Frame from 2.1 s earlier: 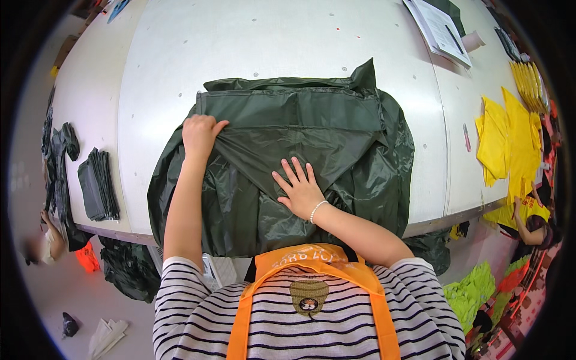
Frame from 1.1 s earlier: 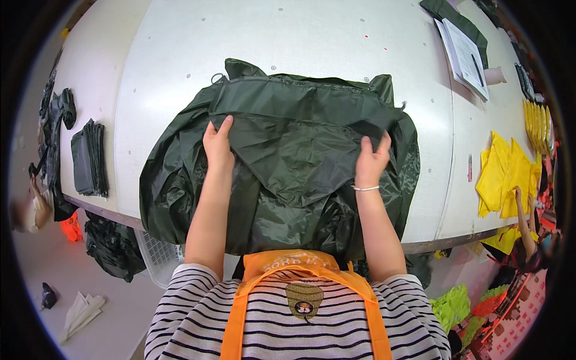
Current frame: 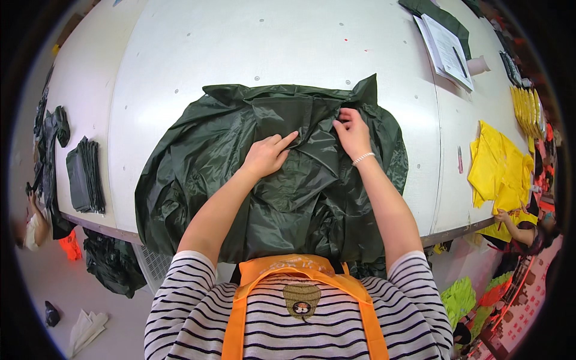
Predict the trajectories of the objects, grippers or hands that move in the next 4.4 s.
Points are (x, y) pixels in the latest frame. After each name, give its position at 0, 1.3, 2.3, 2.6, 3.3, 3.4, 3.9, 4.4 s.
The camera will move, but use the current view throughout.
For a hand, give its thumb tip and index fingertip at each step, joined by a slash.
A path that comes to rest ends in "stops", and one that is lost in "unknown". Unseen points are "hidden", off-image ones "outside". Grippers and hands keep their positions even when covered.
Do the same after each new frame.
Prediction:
left hand: (286, 151)/(297, 133) (295, 152)/(295, 146) (280, 158)/(284, 144) (289, 178)/(289, 158) (289, 174)/(293, 160) (287, 176)/(290, 164) (288, 169)/(292, 156) (283, 144)/(285, 137)
right hand: (338, 121)/(342, 114) (309, 200)/(309, 195) (301, 189)/(300, 169) (302, 174)/(306, 167) (305, 159)/(311, 156) (303, 163)/(306, 159) (297, 154)/(304, 148) (302, 150)/(304, 144)

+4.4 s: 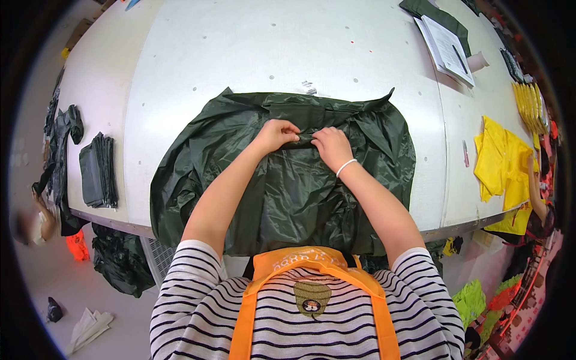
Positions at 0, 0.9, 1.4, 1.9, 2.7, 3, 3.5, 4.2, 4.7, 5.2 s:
dark green raincoat: (290, 175) (291, 175) (291, 174) (294, 168) (289, 163) (290, 164) (294, 163) (297, 164) (304, 160) (309, 158)
left hand: (296, 138)/(297, 132) (298, 120)/(301, 117) (292, 104)/(297, 101) (299, 89)/(300, 87) (317, 109)/(315, 90) (325, 110)/(331, 96) (342, 120)/(342, 97) (350, 123)/(351, 102) (349, 105)/(348, 91) (348, 103)/(351, 94)
right hand: (313, 144)/(315, 138) (312, 128)/(316, 125) (316, 120)/(316, 113) (316, 122)/(315, 113) (327, 88)/(327, 90) (342, 89)/(342, 88) (353, 92)/(353, 85) (360, 105)/(360, 99) (356, 94)/(356, 91) (359, 93)/(360, 93)

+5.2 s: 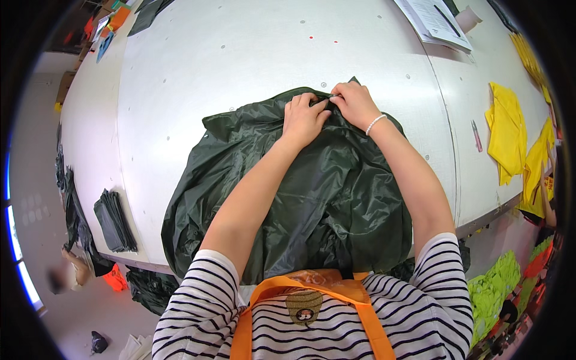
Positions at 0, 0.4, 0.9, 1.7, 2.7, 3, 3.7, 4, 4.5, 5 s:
dark green raincoat: (292, 187) (295, 187) (297, 187) (285, 191) (279, 195) (279, 193) (284, 193) (285, 190) (290, 189) (293, 186)
left hand: (324, 114)/(324, 102) (323, 104)/(322, 100) (329, 102)/(325, 103) (246, 108)/(254, 106) (253, 114)/(253, 112) (250, 113)/(253, 109) (297, 129)/(297, 110) (293, 120)/(295, 110) (295, 114)/(297, 104) (306, 103)/(306, 98)
right hand: (333, 99)/(334, 98) (333, 103)/(335, 101) (336, 106)/(337, 102) (296, 106)/(289, 99) (274, 115)/(284, 110) (276, 112)/(280, 102) (304, 96)/(305, 96) (293, 100)/(294, 100) (320, 112)/(316, 107) (315, 97)/(318, 94)

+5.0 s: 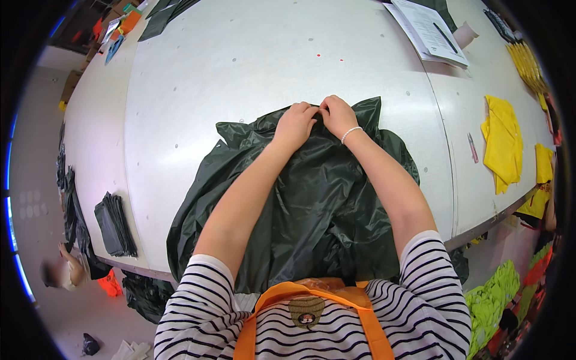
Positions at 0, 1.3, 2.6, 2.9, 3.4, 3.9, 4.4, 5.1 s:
left hand: (311, 117)/(311, 113) (328, 119)/(321, 115) (306, 129)/(302, 121) (307, 126)/(306, 123) (305, 136)/(307, 127) (306, 136)/(305, 131) (318, 136)/(318, 130) (322, 132)/(323, 128)
right hand: (319, 112)/(322, 109) (331, 118)/(331, 114) (325, 133)/(322, 126) (324, 135)/(324, 130) (314, 138)/(317, 135) (328, 136)/(329, 129) (331, 135)/(331, 129) (334, 132)/(332, 126)

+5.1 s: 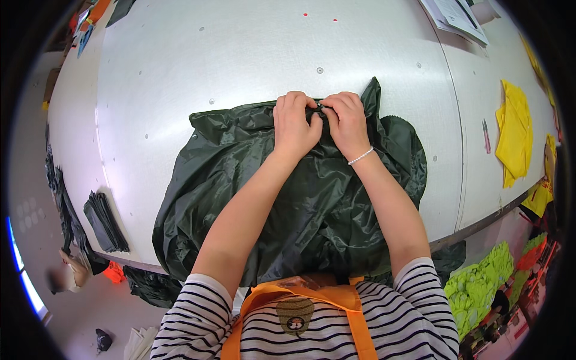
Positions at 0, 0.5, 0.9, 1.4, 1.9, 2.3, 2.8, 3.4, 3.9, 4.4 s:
dark green raincoat: (294, 191) (296, 190) (293, 194) (285, 195) (278, 196) (275, 202) (273, 198) (276, 200) (283, 196) (286, 194)
left hand: (312, 110)/(313, 106) (305, 106)/(303, 106) (285, 120)/(280, 114) (276, 124)/(279, 114) (265, 124)/(263, 115) (263, 118)/(266, 115) (250, 113)/(249, 112) (273, 130)/(281, 109) (289, 118)/(291, 109) (292, 117)/(294, 114)
right hand: (327, 110)/(325, 104) (328, 111)/(328, 106) (338, 116)/(335, 112) (293, 124)/(294, 117) (294, 124)/(295, 121) (302, 126)/(274, 117) (301, 127)/(278, 120) (293, 125)/(277, 120) (302, 119)/(298, 112) (306, 119)/(307, 111)

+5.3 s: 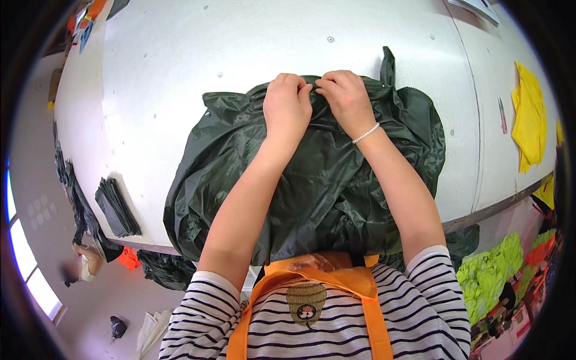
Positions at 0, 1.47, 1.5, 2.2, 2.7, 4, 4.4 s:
dark green raincoat: (307, 169) (306, 172) (306, 171) (299, 170) (300, 170) (291, 171) (295, 172)
left hand: (310, 89)/(302, 89) (297, 100)/(295, 90) (297, 100)/(295, 91) (297, 89)/(295, 85) (298, 85)/(296, 81) (297, 94)/(293, 87) (295, 97)/(295, 90)
right hand: (321, 93)/(322, 86) (318, 95)/(317, 89) (317, 94)/(315, 88) (317, 117)/(310, 102) (324, 119)/(316, 110) (311, 91)/(310, 86) (308, 96)/(309, 90)

